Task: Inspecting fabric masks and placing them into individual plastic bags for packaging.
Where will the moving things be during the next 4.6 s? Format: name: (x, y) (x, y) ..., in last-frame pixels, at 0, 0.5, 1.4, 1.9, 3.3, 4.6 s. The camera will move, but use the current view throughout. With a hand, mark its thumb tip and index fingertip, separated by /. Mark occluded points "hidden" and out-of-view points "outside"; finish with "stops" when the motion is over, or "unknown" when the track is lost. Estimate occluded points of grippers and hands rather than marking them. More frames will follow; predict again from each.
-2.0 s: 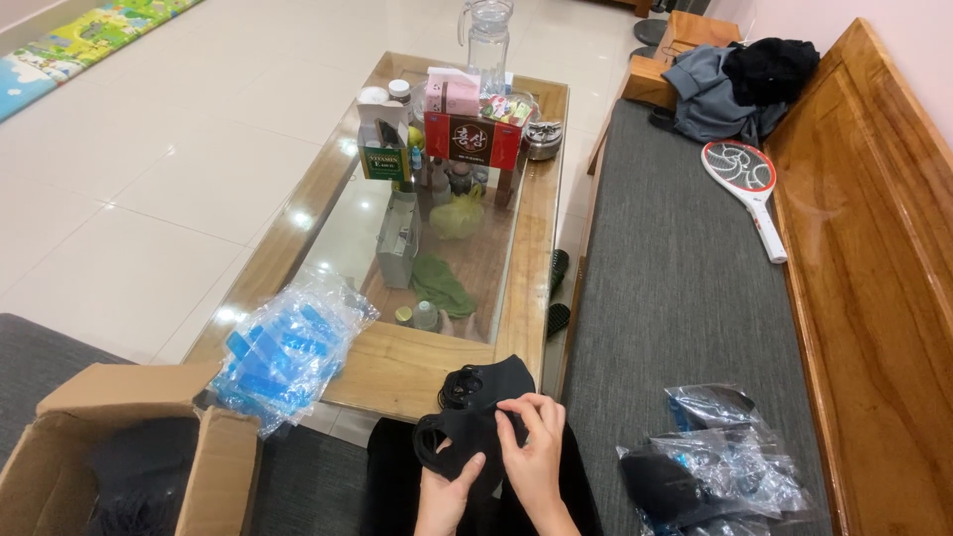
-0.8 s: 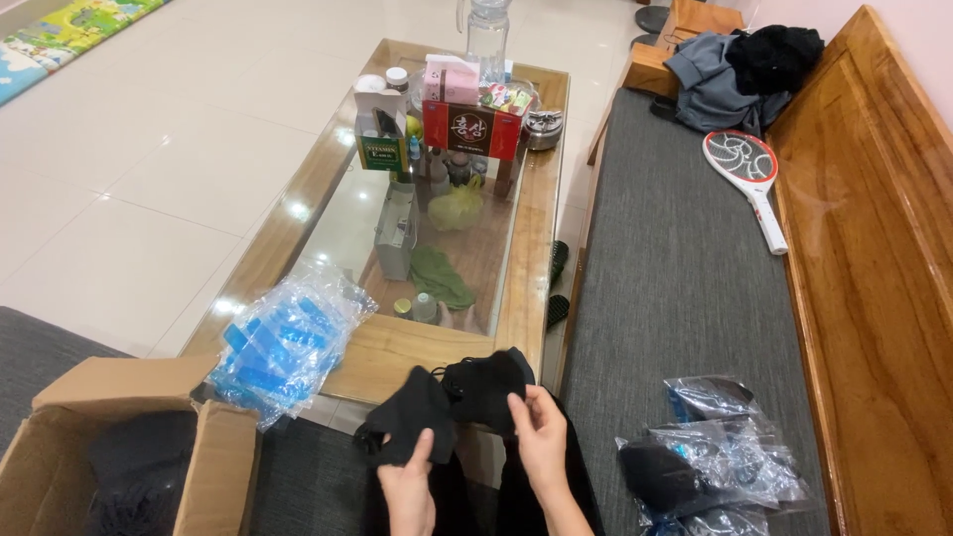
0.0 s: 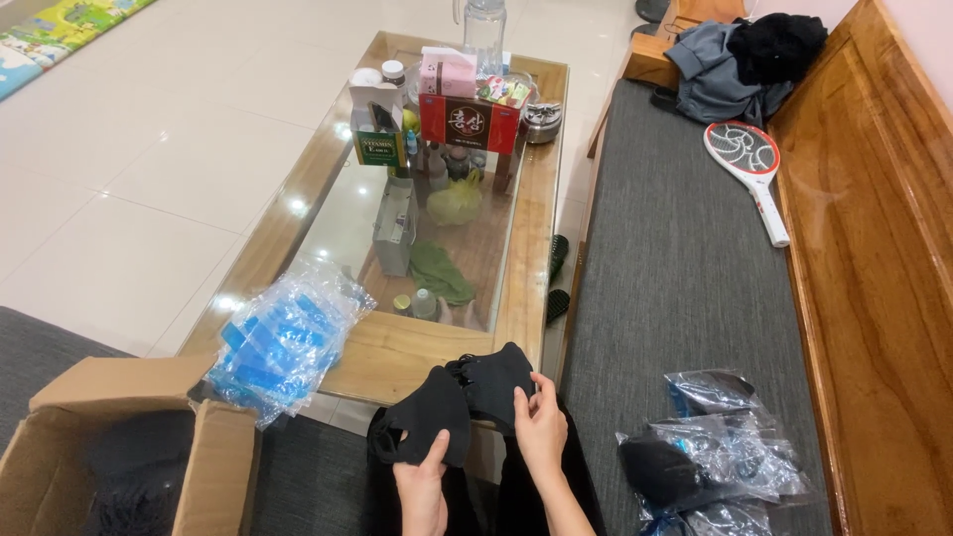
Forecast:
bunch of black fabric masks: (426, 421) (432, 421) (442, 417) (443, 416) (467, 432) (430, 423)
black fabric mask: hidden hidden hidden hidden (467, 430) (435, 419)
left hand: (445, 438)/(434, 418) (449, 440)/(435, 420) (453, 434)/(445, 419) (452, 433)/(447, 420) (484, 453)/(483, 440) (459, 440)/(451, 425)
right hand: (521, 394)/(531, 377) (498, 407)/(507, 377) (499, 407)/(508, 376) (498, 407)/(507, 375) (494, 412)/(503, 415) (470, 433)/(471, 420)

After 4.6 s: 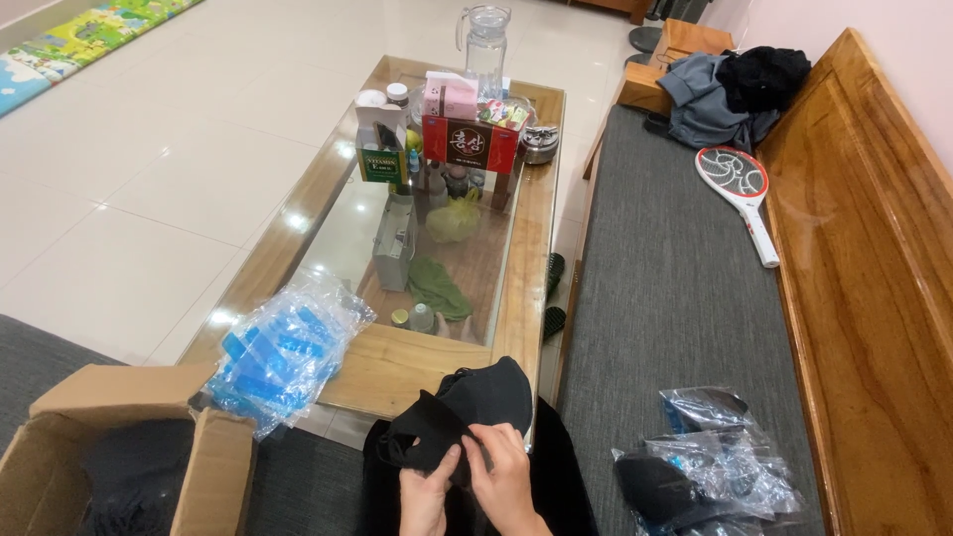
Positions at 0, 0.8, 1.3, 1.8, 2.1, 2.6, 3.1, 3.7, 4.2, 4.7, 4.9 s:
bunch of black fabric masks: (427, 435) (401, 431) (418, 431) (425, 427) (428, 427) (452, 441) (464, 440) (422, 431) (416, 442) (393, 434) (404, 433)
black fabric mask: (433, 430) (489, 395) (491, 394) (492, 393) (492, 393) (493, 386) (493, 386) (493, 386) hidden hidden hidden
black fabric mask: hidden hidden hidden hidden hidden hidden (464, 439) (428, 426) (458, 410) (489, 397) (489, 396)
left hand: (456, 453)/(447, 437) (414, 447)/(403, 435) (430, 449)/(420, 429) (433, 445)/(429, 432) (434, 445)/(430, 430) (460, 456)/(460, 442) (470, 464)/(470, 452) (444, 448)/(437, 436) (437, 448)/(428, 434) (405, 447)/(394, 432) (412, 447)/(403, 433)
right hand: (467, 445)/(469, 432) (513, 417)/(519, 411) (515, 419)/(528, 395) (511, 419)/(520, 400) (511, 418)/(520, 399) (507, 411)/(505, 401) (489, 427)/(496, 415) (461, 451)/(463, 438) (492, 423)/(489, 417) (513, 417)/(520, 405) (513, 415)/(521, 400)

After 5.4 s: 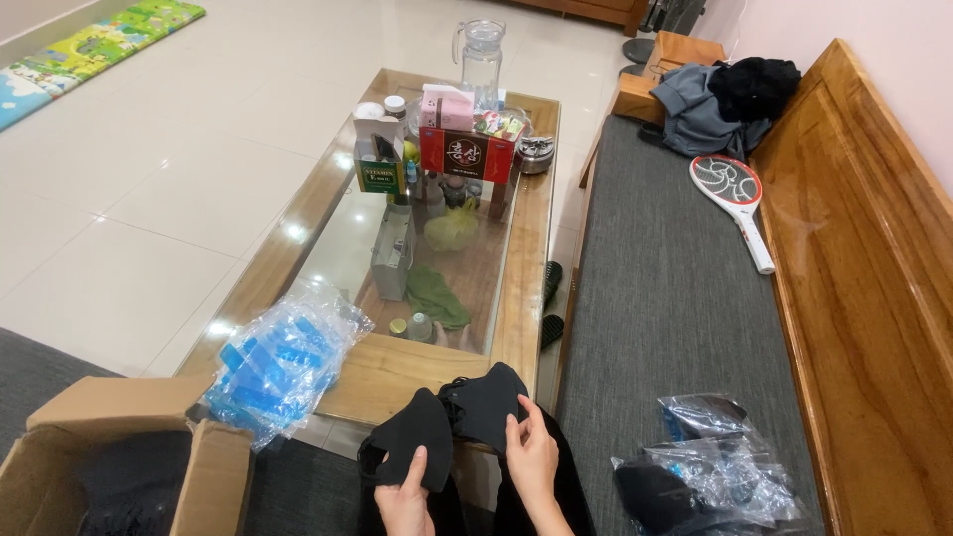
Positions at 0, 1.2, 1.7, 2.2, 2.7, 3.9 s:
bunch of black fabric masks: (412, 441) (423, 435) (451, 447) (461, 448) (426, 442) (405, 440)
black fabric mask: hidden hidden hidden (461, 447) (434, 437) (489, 401)
left hand: (420, 456)/(410, 439) (430, 451)/(428, 440) (456, 457)/(456, 449) (468, 463)/(468, 462) (447, 453)/(444, 448) (408, 454)/(419, 448)
right hand: (513, 422)/(522, 400) (502, 426)/(513, 406) (496, 418)/(494, 404) (483, 431)/(492, 437) (463, 453)/(468, 444) (506, 428)/(517, 417)

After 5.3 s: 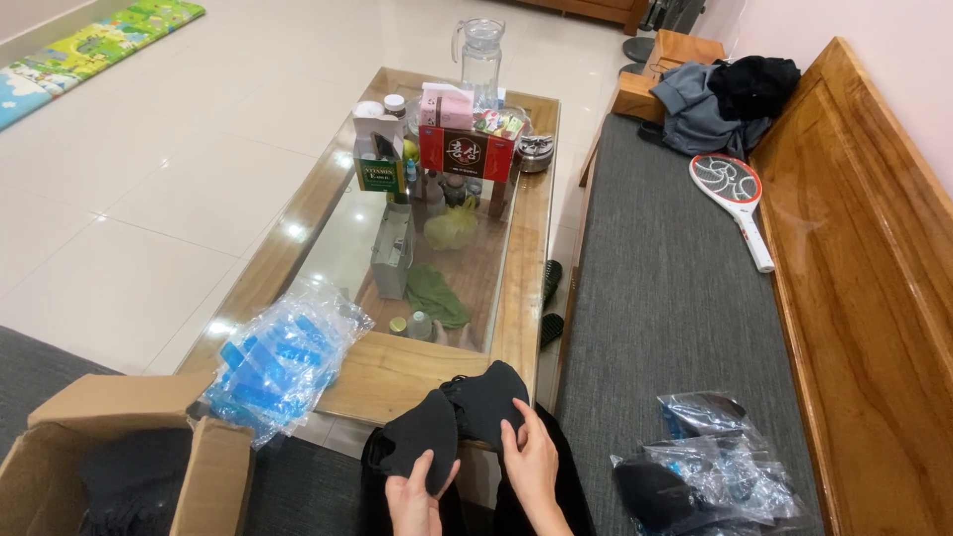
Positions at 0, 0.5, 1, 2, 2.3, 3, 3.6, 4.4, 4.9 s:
bunch of black fabric masks: (418, 439) (429, 435) (425, 439) (390, 432) (405, 431) (418, 427) (460, 444) (463, 446) (450, 444)
black fabric mask: hidden (432, 432) (431, 435) (486, 405) (487, 404) (489, 403) (496, 393) stops
left hand: (424, 455)/(416, 476) (433, 454)/(424, 475) (436, 453)/(430, 473) (395, 452)/(408, 449) (412, 453)/(417, 445) (421, 451)/(429, 460) (462, 462)/(463, 453) (468, 464)/(447, 483) (461, 464)/(461, 467)
right hand: (506, 426)/(517, 404) (480, 438)/(474, 421) (460, 453)/(459, 436) (503, 423)/(506, 423) (505, 424)/(523, 401) (505, 426)/(526, 397) (502, 419)/(501, 396) (486, 440)/(493, 422) (476, 448)/(480, 435)

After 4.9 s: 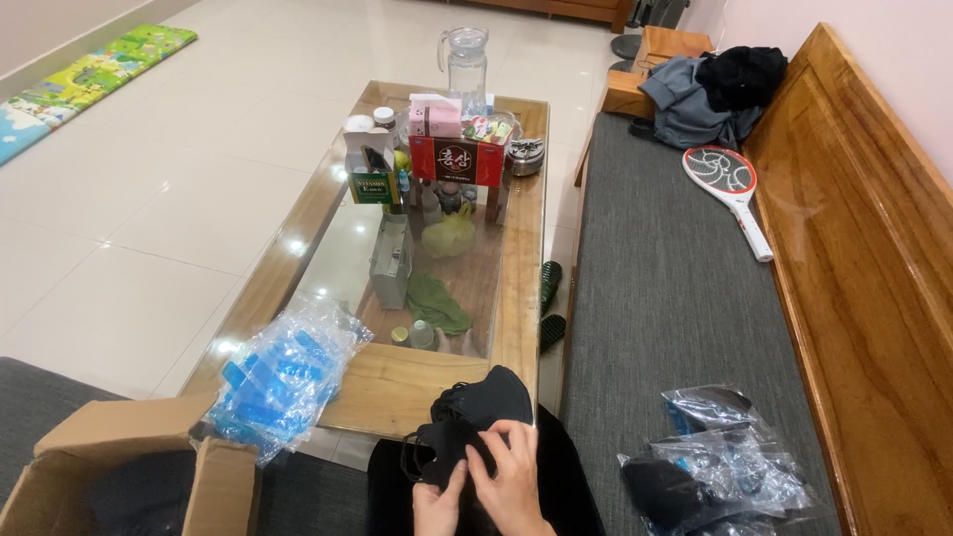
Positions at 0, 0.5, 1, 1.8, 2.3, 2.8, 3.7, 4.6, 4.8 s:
bunch of black fabric masks: (448, 450) (438, 447) (403, 444) hidden hidden hidden hidden hidden hidden
black fabric mask: (453, 447) (451, 440) (465, 422) (486, 408) (490, 408) (491, 407) (497, 400) hidden hidden
black fabric mask: hidden hidden (403, 444) (407, 446) (415, 444) (421, 441) (434, 438) (486, 406) (486, 406)
left hand: (462, 469)/(462, 472) (455, 466)/(448, 496) (408, 461)/(417, 456) (406, 466)/(412, 460) (412, 465)/(420, 470) (417, 463)/(421, 461) (429, 463)/(425, 449) (415, 468)/(401, 451) (422, 468)/(409, 445)
right hand: (472, 453)/(476, 440) (466, 458)/(470, 441) (480, 435)/(488, 442) (509, 424)/(524, 398) (507, 423)/(516, 403) (507, 425)/(515, 403) (485, 435)/(479, 432) (509, 419)/(511, 409) (516, 418)/(522, 405)

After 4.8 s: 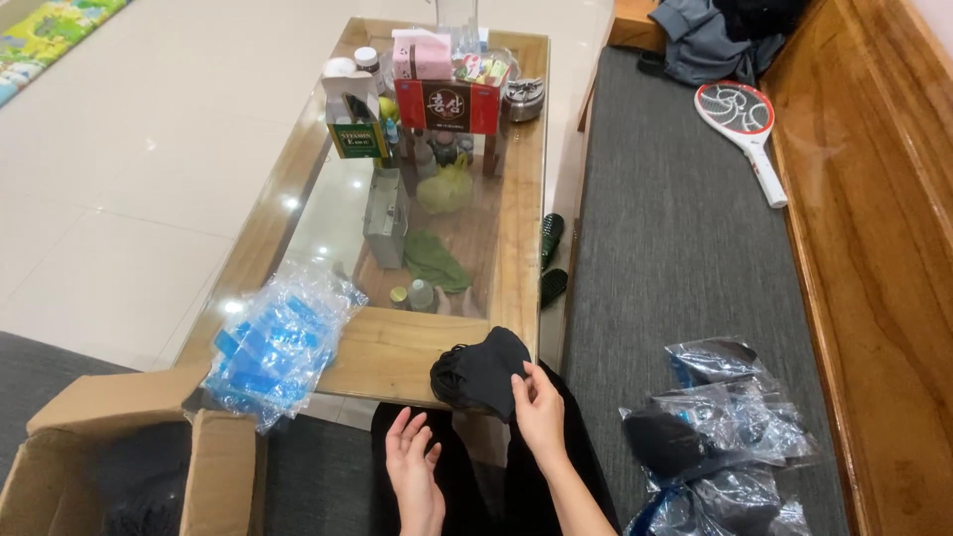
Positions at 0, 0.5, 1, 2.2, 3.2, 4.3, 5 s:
stack of black fabric masks: (479, 374) (494, 368) (502, 383) (485, 410) (489, 416) (476, 418) (442, 377)
left hand: (422, 432)/(408, 409) (479, 384)/(464, 343) (488, 402)/(479, 348) (469, 408)/(476, 347) (476, 408)/(485, 357) (479, 401)/(479, 353) (458, 381)/(439, 339)
right hand: (516, 381)/(522, 367) (500, 383)/(533, 347) (498, 396)/(524, 365) (480, 402)/(491, 370) (490, 402)/(498, 366) (485, 395)/(491, 372) (534, 397)/(531, 397)

